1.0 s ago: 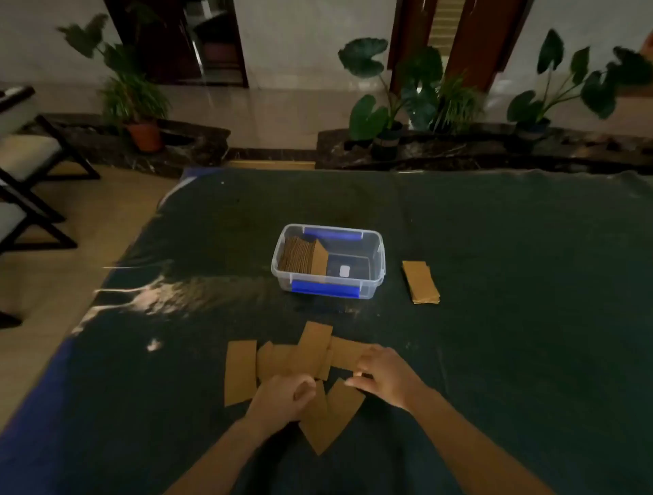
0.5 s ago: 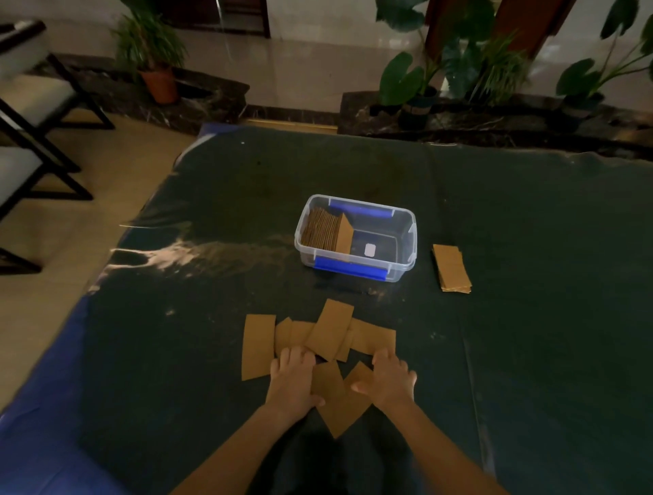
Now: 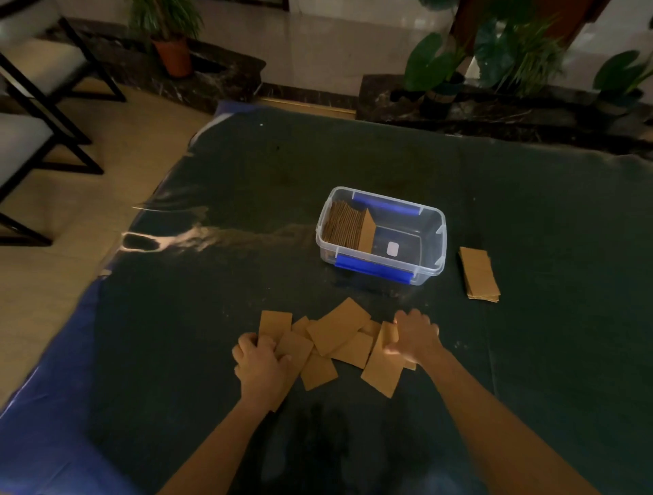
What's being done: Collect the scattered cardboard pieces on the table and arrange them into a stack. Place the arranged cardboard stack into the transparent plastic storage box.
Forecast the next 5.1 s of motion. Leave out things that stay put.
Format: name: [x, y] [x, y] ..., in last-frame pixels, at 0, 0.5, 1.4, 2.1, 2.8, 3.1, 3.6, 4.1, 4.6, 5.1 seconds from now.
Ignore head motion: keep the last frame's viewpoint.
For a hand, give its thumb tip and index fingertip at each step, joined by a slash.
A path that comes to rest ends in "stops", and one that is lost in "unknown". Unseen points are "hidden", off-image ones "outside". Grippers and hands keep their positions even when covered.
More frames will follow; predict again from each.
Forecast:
brown cardboard pieces: [332, 347] [331, 353] [290, 348] [344, 373] [479, 266] [479, 271] [441, 326] [395, 346] stops
left hand: [286, 355]/[273, 351] [279, 337]/[261, 315] [266, 325]/[241, 304] [345, 357]/[324, 343] [486, 260]/[460, 244] [487, 269]/[451, 250] [432, 331]/[434, 298] [386, 378]/[377, 312] [409, 360]/[381, 312] [387, 368]/[373, 326]
right hand: [384, 347]/[396, 320] [414, 375]/[423, 368] [312, 351]/[325, 319] [369, 358]/[370, 366] [493, 267]/[502, 263] [491, 272]/[501, 265] [463, 325]/[484, 295] [420, 331]/[414, 310] [418, 319]/[409, 312] [411, 347]/[408, 314]

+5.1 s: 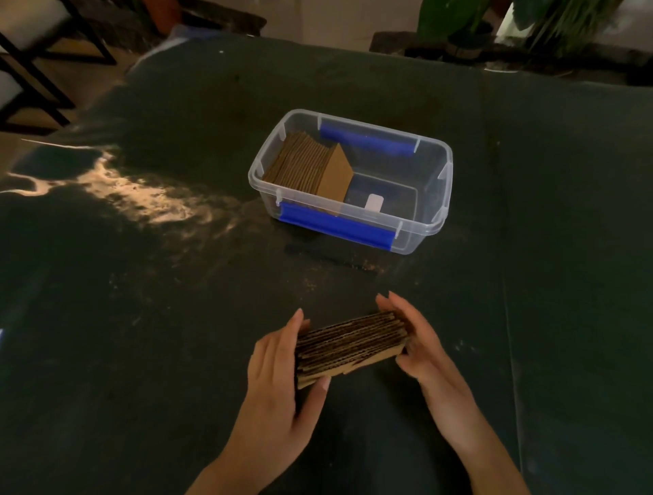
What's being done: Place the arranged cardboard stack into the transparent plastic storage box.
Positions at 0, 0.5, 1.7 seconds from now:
brown cardboard pieces: [349, 347] [404, 237] [415, 200]
left hand: [333, 381]/[310, 310] [377, 284]/[368, 231] [429, 216]/[412, 200]
right hand: [372, 349]/[375, 294] [446, 245]/[425, 208] [413, 184]/[411, 188]

